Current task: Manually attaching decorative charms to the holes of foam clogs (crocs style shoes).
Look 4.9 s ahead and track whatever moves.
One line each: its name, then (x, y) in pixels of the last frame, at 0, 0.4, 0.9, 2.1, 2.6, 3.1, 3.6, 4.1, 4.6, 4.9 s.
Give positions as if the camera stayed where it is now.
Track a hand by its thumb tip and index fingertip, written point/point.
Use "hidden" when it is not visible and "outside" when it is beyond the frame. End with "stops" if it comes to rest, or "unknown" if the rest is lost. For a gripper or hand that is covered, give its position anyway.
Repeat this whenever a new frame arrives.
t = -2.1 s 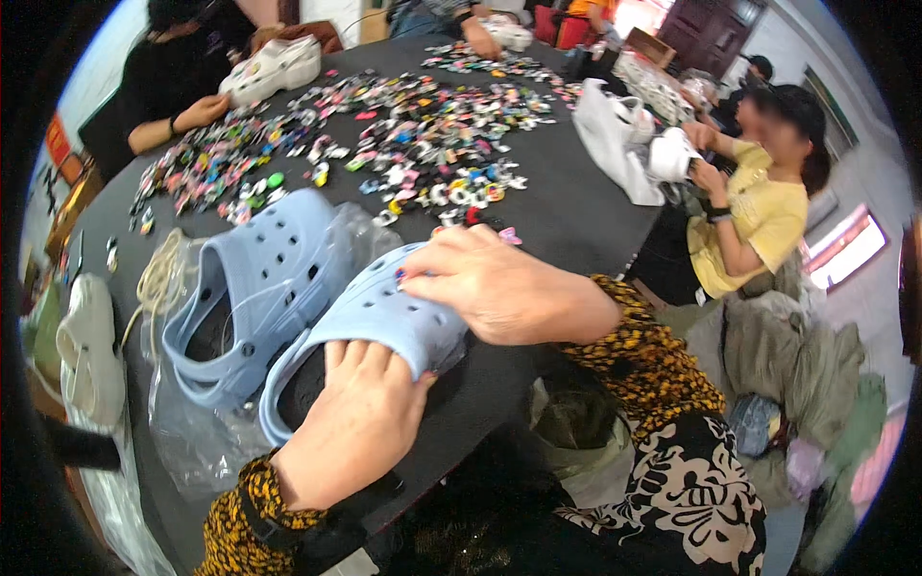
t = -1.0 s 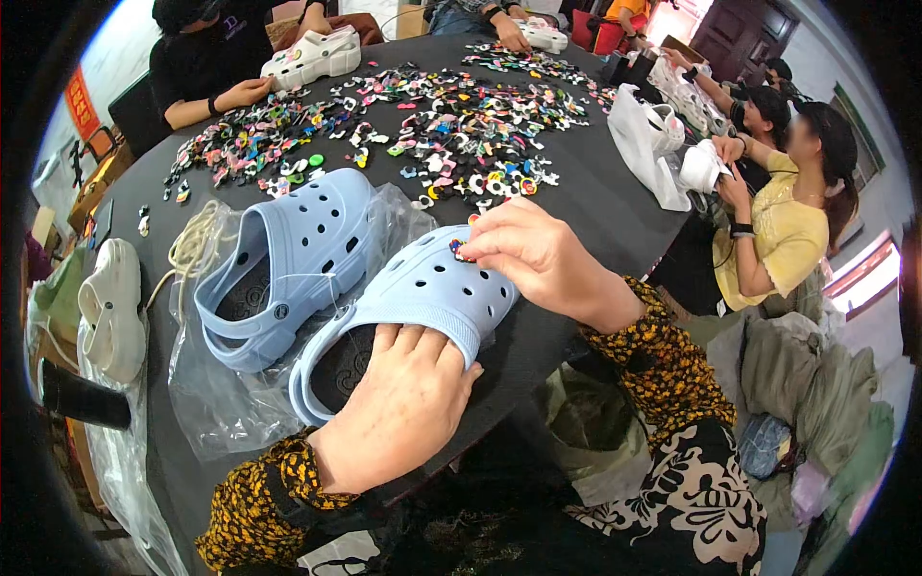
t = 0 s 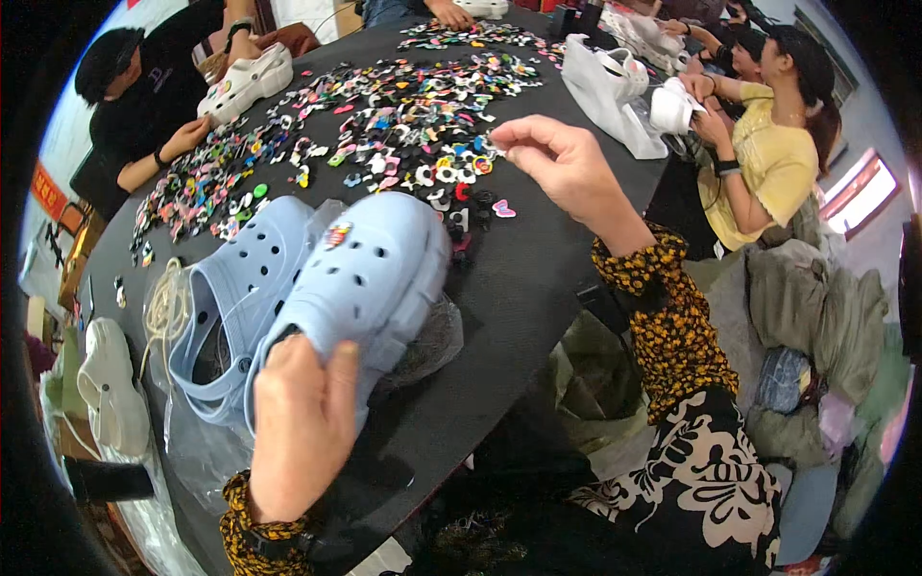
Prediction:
light blue foam clog: (350, 305) (362, 319) (358, 320) (346, 359) stops
light blue foam clog: (245, 302) (245, 302) (245, 302) (249, 294) (244, 277) (232, 281) (236, 282) (223, 280) (184, 323) (192, 322)
multicolored cartoon charm: (336, 235) (364, 247) (367, 247) (377, 243) stops
pink heart charm: (503, 209) (503, 209) (508, 210) (248, 208) (255, 201) (237, 200) (224, 224) (204, 220) (130, 271) (132, 268)
left hand: (347, 354)/(326, 365) (376, 359)/(359, 359) (379, 358)/(365, 354) (246, 270)/(257, 279) (213, 286)/(219, 245) (209, 288)/(215, 250) (207, 275)/(214, 248) (221, 278)/(228, 252) (219, 284)/(227, 243) (229, 282)/(239, 239)
right hand: (511, 153)/(493, 140) (516, 202)/(508, 188) (512, 215)/(514, 205) (282, 200)/(270, 191) (270, 198)/(256, 189) (265, 200)/(254, 182) (282, 243)/(262, 220) (286, 205)/(269, 194) (259, 210)/(240, 202) (268, 199)/(232, 196)

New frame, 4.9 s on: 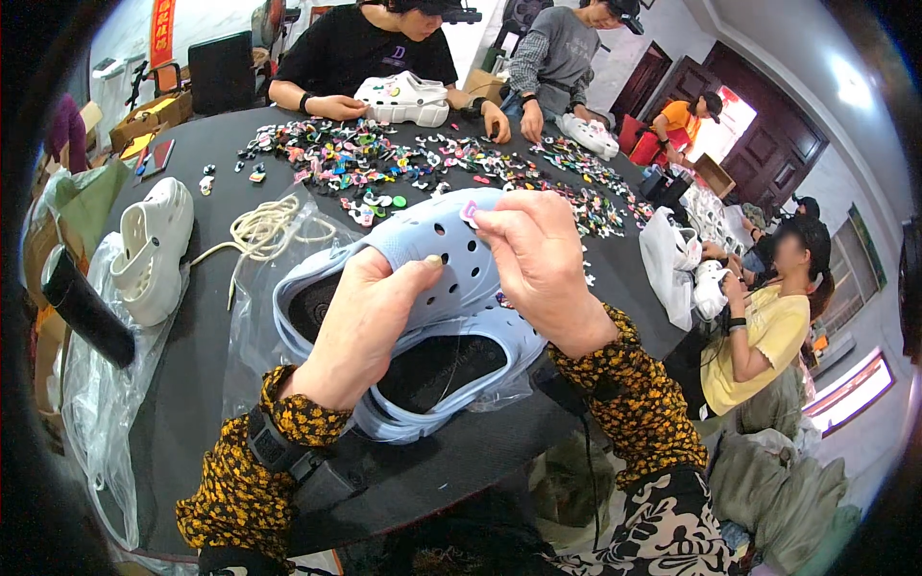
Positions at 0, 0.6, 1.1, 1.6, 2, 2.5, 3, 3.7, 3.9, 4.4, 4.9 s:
light blue foam clog: (403, 271) (397, 271) (402, 267) (402, 269) (401, 270) (395, 272) (398, 275) (402, 272) (405, 272) (411, 276) (426, 286)
pink heart charm: (470, 215) (470, 218) (458, 223) (466, 223) (473, 231) (468, 218) (471, 222) (463, 227) (473, 226) (456, 219) (427, 232)
left hand: (436, 264)/(451, 241) (442, 274)/(459, 247) (422, 258)/(436, 242) (435, 264)/(449, 243) (436, 266)/(449, 245) (437, 270)/(454, 243) (446, 281)/(463, 253) (441, 276)/(458, 251) (445, 276)/(463, 251) (420, 255)/(433, 241) (386, 253)/(384, 261)
right hand: (489, 231)/(484, 216) (502, 257)/(477, 228) (478, 242)/(471, 222) (478, 241)/(484, 227) (499, 255)/(486, 235) (483, 245)/(480, 224) (490, 247)/(484, 231) (475, 243)/(472, 221) (485, 246)/(481, 231) (531, 246)/(526, 228) (577, 301)/(573, 296)

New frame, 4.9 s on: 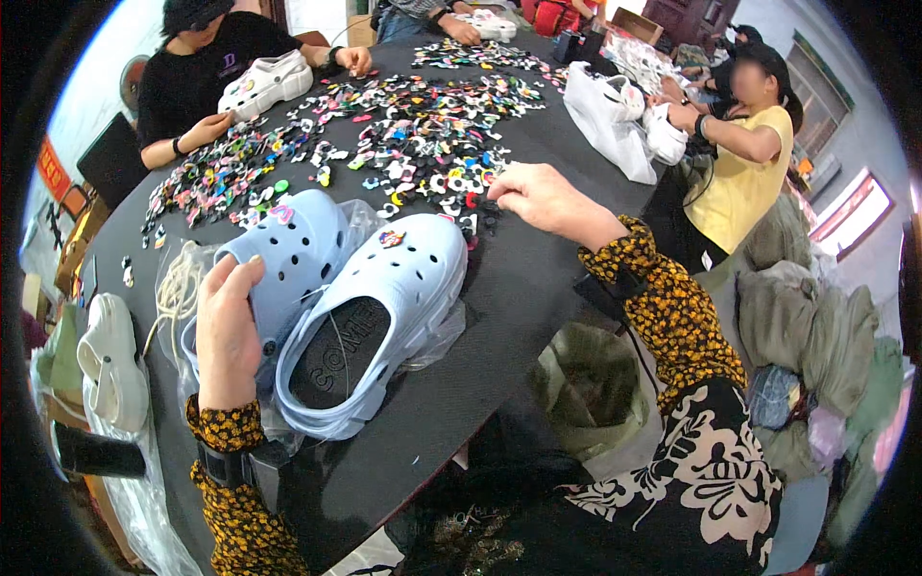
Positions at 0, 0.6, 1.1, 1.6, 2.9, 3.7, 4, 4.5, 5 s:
light blue foam clog: (375, 320) (375, 320) (375, 320) (375, 320) (370, 306) (372, 308) (373, 309) (366, 306) (356, 326)
multicolored cartoon charm: (390, 239) (390, 239) (390, 239) (390, 239) (380, 234) (379, 235) (378, 233) (374, 229) (368, 252)
round red charm: (471, 200) (471, 197) (472, 195) (436, 202) (412, 291) (407, 294) (402, 291) (391, 286) (383, 310)
left hand: (254, 258)/(256, 267) (261, 279)/(252, 265) (328, 328)/(320, 289) (311, 334)/(297, 313) (379, 321)/(357, 325) (386, 326)/(367, 329) (384, 325)/(370, 327) (378, 325)/(365, 329) (352, 342)/(335, 344)
right hand: (499, 198)/(493, 194) (472, 198)/(472, 190) (479, 202)/(474, 191) (450, 205)/(445, 198) (424, 310)/(426, 299) (434, 343)/(416, 301) (432, 349)/(410, 301) (425, 340)/(401, 291) (488, 241)/(476, 228)

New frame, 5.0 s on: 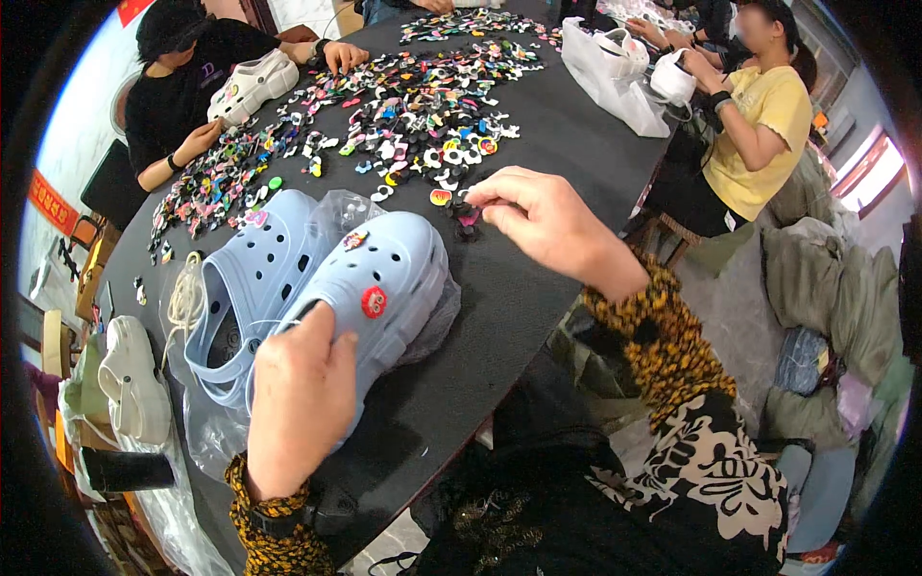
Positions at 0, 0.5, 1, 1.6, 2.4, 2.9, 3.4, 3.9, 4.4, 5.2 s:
light blue foam clog: (357, 317) (360, 342) stops
light blue foam clog: (256, 291) (256, 291) (265, 288) (269, 287) (266, 291) (247, 279) (230, 287) (218, 296) (218, 275) (262, 271)
pink heart charm: (256, 219) (256, 219) (254, 222) (257, 221) (259, 220) (220, 195) (201, 194) (188, 201) (183, 197) (257, 197)
round red charm: (373, 301) (392, 318) stops
round yellow and red charm: (441, 197) (441, 197) (441, 197) (441, 197) hidden hidden (208, 247) (208, 259) (212, 258) (269, 263)
pink and black charm: (470, 217) (464, 200) (459, 187) (445, 183) hidden hidden hidden hidden (498, 191) (498, 191)
left hand: (346, 337)/(329, 340) (251, 282)/(247, 302) (227, 272)/(218, 290) (244, 271)/(234, 302) (254, 271)/(262, 270) (223, 257)/(230, 239) (210, 256)/(217, 237) (206, 258)/(213, 253) (201, 272)/(200, 288) (250, 266)/(253, 239)
right hand: (487, 213)/(473, 200) (472, 218)/(464, 199) (466, 191)/(470, 189) (457, 182)/(454, 179) (436, 175)/(442, 171) (238, 231)/(238, 214) (238, 242)/(221, 233) (250, 258)/(216, 248) (260, 286)/(244, 258) (208, 250)/(198, 236)

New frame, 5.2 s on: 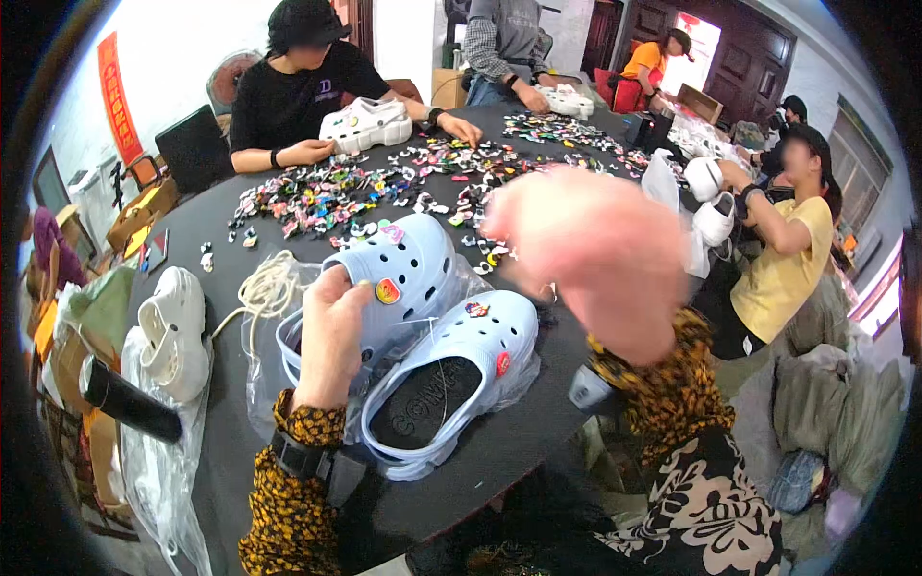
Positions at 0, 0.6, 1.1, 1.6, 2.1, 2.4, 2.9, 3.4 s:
light blue foam clog: (452, 377) (452, 377) (452, 377) (452, 377) (452, 377) (425, 376) (417, 356) (560, 194)
light blue foam clog: (377, 295) (383, 299) (380, 300) (385, 299) (383, 294) (371, 301) (350, 289) (515, 116)
multicolored cartoon charm: (477, 308) (477, 308) (477, 308) (477, 308) (477, 308) (453, 308) hidden hidden
pink heart charm: (390, 233) (395, 240) (396, 243) (402, 243) (405, 243) (384, 249) (365, 238) hidden
round red charm: (503, 364) (503, 364) (503, 364) (503, 364) (503, 364) (465, 366) (438, 327) (619, 131)
round yellow and red charm: (388, 291) (388, 296) (387, 296) (394, 295) (394, 297) (372, 300) (354, 288) hidden
clear plastic bag: (356, 396) (356, 396) (356, 396) (356, 396) (356, 396) (498, 383) (514, 376) (648, 267)
left hand: (367, 287)/(374, 266) (365, 288)/(375, 271) (365, 289)/(375, 274) (377, 290)/(382, 290) (403, 353)/(368, 314) (370, 388)/(338, 341) (330, 350)/(321, 350) (495, 189)/(493, 177)
right hand: (526, 269)/(519, 259) (795, 554)/(764, 567) (772, 571)/(747, 571) (768, 565)/(745, 561) (530, 394)/(525, 363) (506, 388)/(509, 376) (538, 335)/(540, 330) (666, 191)/(668, 191)

